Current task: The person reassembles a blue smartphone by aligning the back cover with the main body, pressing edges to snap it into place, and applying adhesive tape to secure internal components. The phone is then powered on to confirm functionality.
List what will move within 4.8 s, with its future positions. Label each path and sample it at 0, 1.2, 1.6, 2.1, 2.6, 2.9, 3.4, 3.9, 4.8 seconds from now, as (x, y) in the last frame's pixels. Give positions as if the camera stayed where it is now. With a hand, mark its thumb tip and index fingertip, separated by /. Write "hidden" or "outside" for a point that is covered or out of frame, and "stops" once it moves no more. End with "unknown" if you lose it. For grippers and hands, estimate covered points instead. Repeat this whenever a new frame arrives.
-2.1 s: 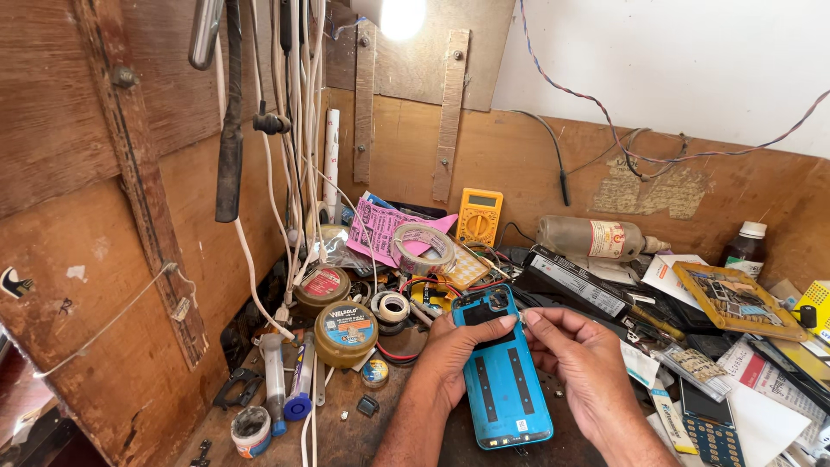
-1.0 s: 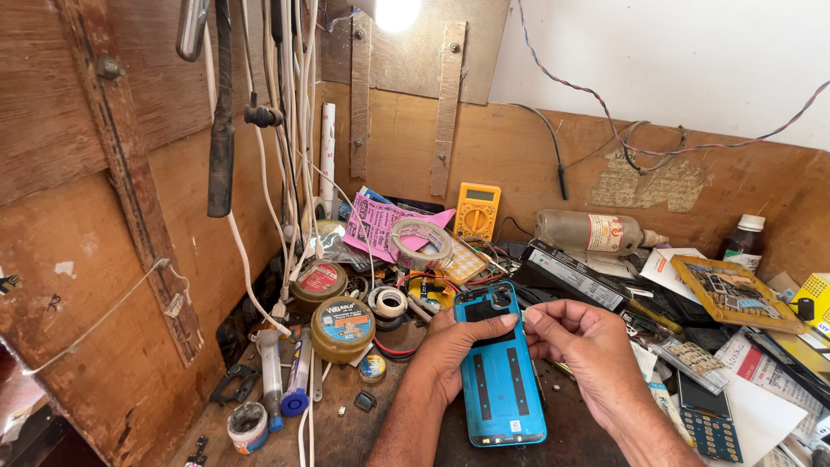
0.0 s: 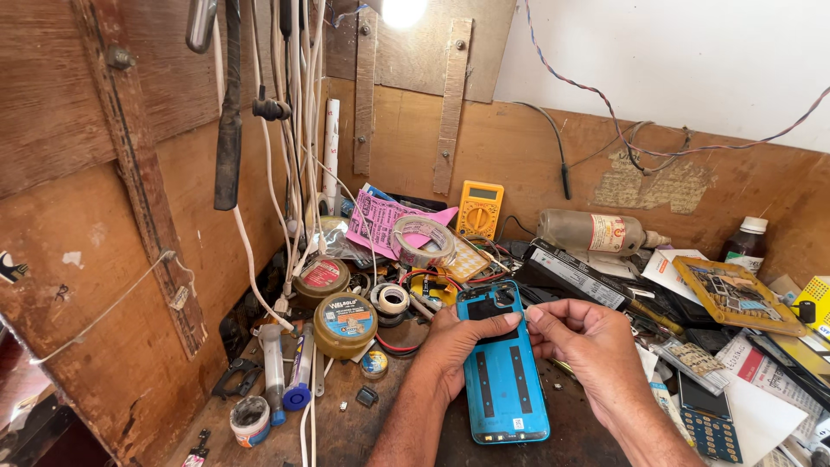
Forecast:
right hand: (535, 312)/(529, 318) (540, 316)/(524, 315) (554, 327)/(545, 311) (560, 331)/(545, 313) (560, 334)/(537, 319) (564, 332)/(549, 313) (559, 330)/(539, 313) (568, 331)/(541, 315) (580, 336)/(546, 319)

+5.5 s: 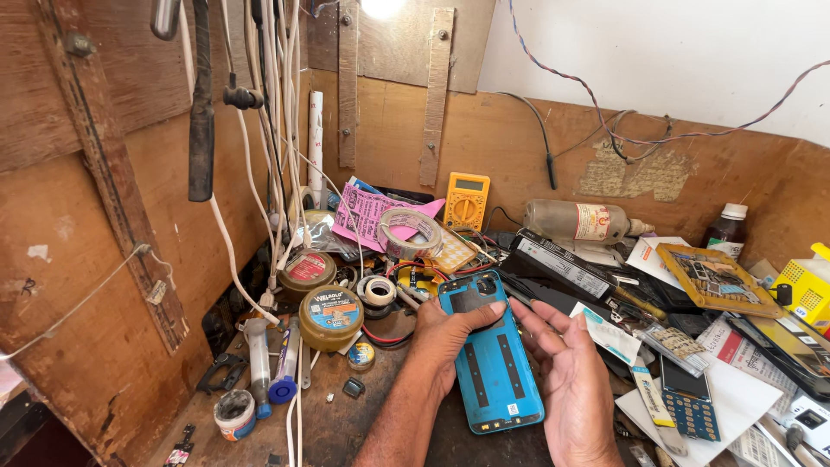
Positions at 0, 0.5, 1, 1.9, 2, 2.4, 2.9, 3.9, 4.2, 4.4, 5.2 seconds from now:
blue phone back cover: (490, 353) (481, 344) (479, 342) (482, 341) (483, 342) (496, 345) (495, 316) (549, 312) (558, 313) (556, 314) (571, 311)
black smartphone main body: hidden hidden hidden hidden hidden hidden (479, 349) (479, 349) (482, 343) (481, 343) (471, 320)
left hand: (500, 307)/(485, 292) (484, 298)/(472, 288) (484, 297)/(472, 288) (488, 297)/(476, 289) (487, 298)/(476, 290) (484, 297)/(460, 278) (476, 271)/(462, 253) (465, 310)/(436, 300) (498, 356)/(439, 305) (502, 361)/(432, 304) (466, 300)/(449, 305)
right hand: (586, 316)/(532, 307) (536, 330)/(519, 329) (518, 344)/(518, 340) (518, 345)/(519, 338) (523, 344)/(522, 340) (542, 333)/(532, 333) (577, 323)/(537, 321) (581, 317)/(538, 306) (593, 316)/(549, 308) (588, 318)/(547, 308) (606, 318)/(564, 301)

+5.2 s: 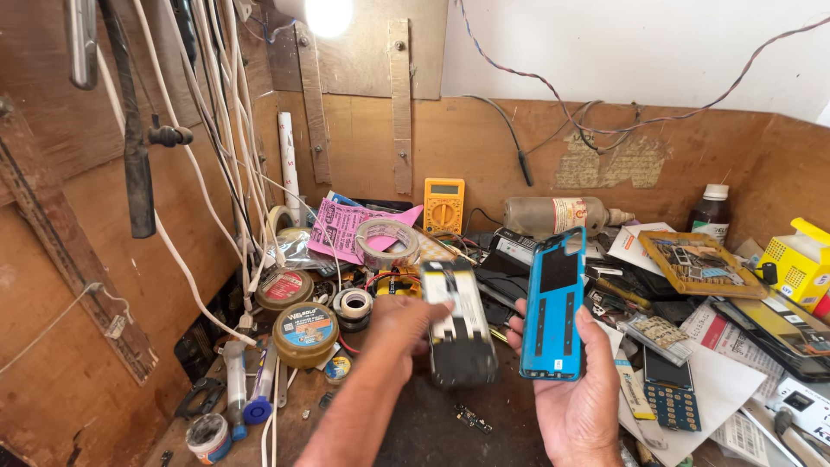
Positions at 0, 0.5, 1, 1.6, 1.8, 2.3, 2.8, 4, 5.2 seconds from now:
blue phone back cover: (554, 307) (553, 311) (548, 315) (545, 315) (550, 310) (549, 309) (488, 293) (467, 287) (465, 302)
black smartphone main body: (458, 323) (437, 285) (458, 303) (455, 336) (463, 350) (461, 295) (459, 304) (451, 300) (443, 308)
left hand: (453, 303)/(438, 309) (441, 292)/(429, 281) (445, 306)/(439, 297) (397, 301)/(462, 317) (423, 323)/(484, 335) (432, 280)/(472, 281) (417, 282)/(459, 263) (409, 276)/(458, 257) (405, 269)/(444, 256)
right hand: (587, 312)/(548, 298) (589, 313)/(548, 298) (582, 311)/(552, 304) (570, 311)/(550, 308) (579, 311)/(559, 300) (568, 317)/(546, 311) (482, 304)/(498, 278) (454, 299)/(480, 279) (460, 352)/(475, 302)

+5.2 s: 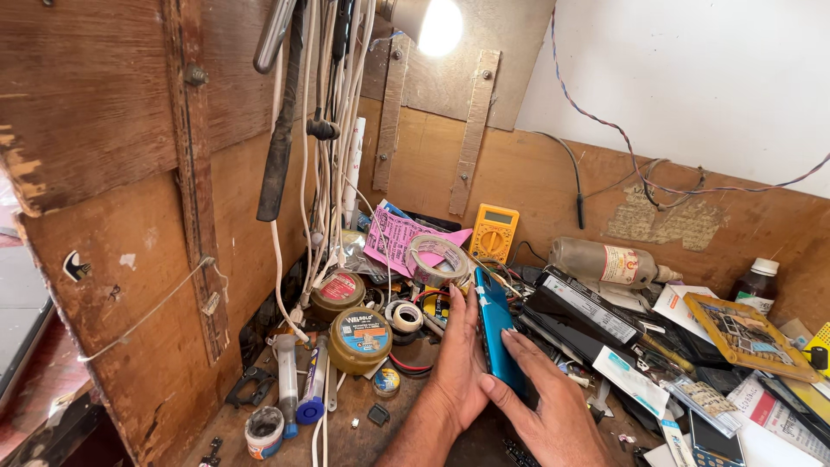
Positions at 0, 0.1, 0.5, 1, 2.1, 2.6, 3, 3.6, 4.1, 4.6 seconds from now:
blue phone back cover: (499, 332) (498, 332) (493, 326) (503, 323) (532, 328) (533, 343) (526, 341) stops
black smartphone main body: (481, 335) (481, 335) (485, 330) (497, 328) (523, 337) (524, 356) stops
left hand: (448, 290)/(481, 282) (447, 290)/(482, 281) (441, 289)/(484, 279) (447, 295)/(490, 281) (512, 314)/(465, 277) (488, 306)/(494, 300) (486, 309)/(491, 303) (482, 303)/(490, 300) stops
right hand: (490, 382)/(507, 334) (492, 382)/(510, 340) (483, 376)/(506, 334) (499, 353)/(508, 331) (537, 354)/(547, 344) (534, 365)/(546, 353) (520, 350)/(529, 339) (530, 353)/(540, 325) (539, 358)/(542, 341) (543, 358)/(541, 342)

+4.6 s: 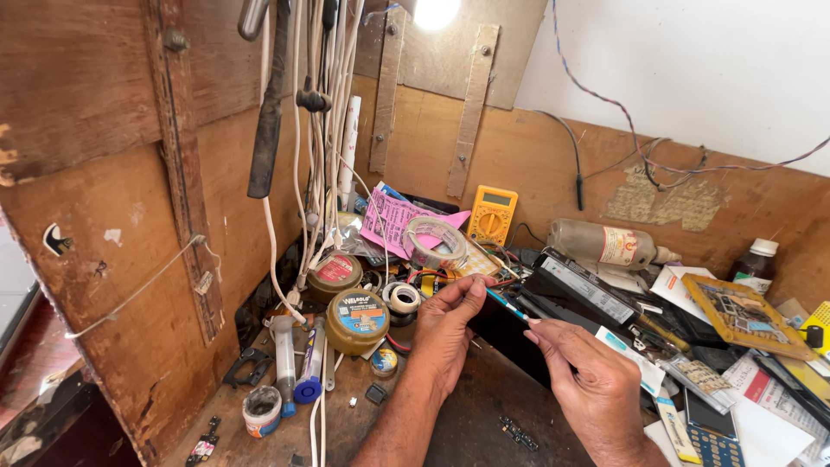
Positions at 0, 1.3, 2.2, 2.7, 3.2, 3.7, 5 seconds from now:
blue phone back cover: (525, 320) (534, 325) (544, 319) (540, 325) (530, 314) (528, 356) (521, 318)
left hand: (479, 285)/(489, 281) (486, 287)/(493, 281) (499, 303)/(491, 290) (487, 301)/(482, 290) (475, 296)/(469, 284) (495, 344)/(491, 323) (508, 284)/(516, 275)
right hand: (540, 339)/(539, 323) (533, 351)/(546, 336) (542, 347)/(538, 336) (545, 358)/(547, 338) (567, 352)/(564, 341) (577, 319)/(570, 325) (530, 309)/(538, 303)

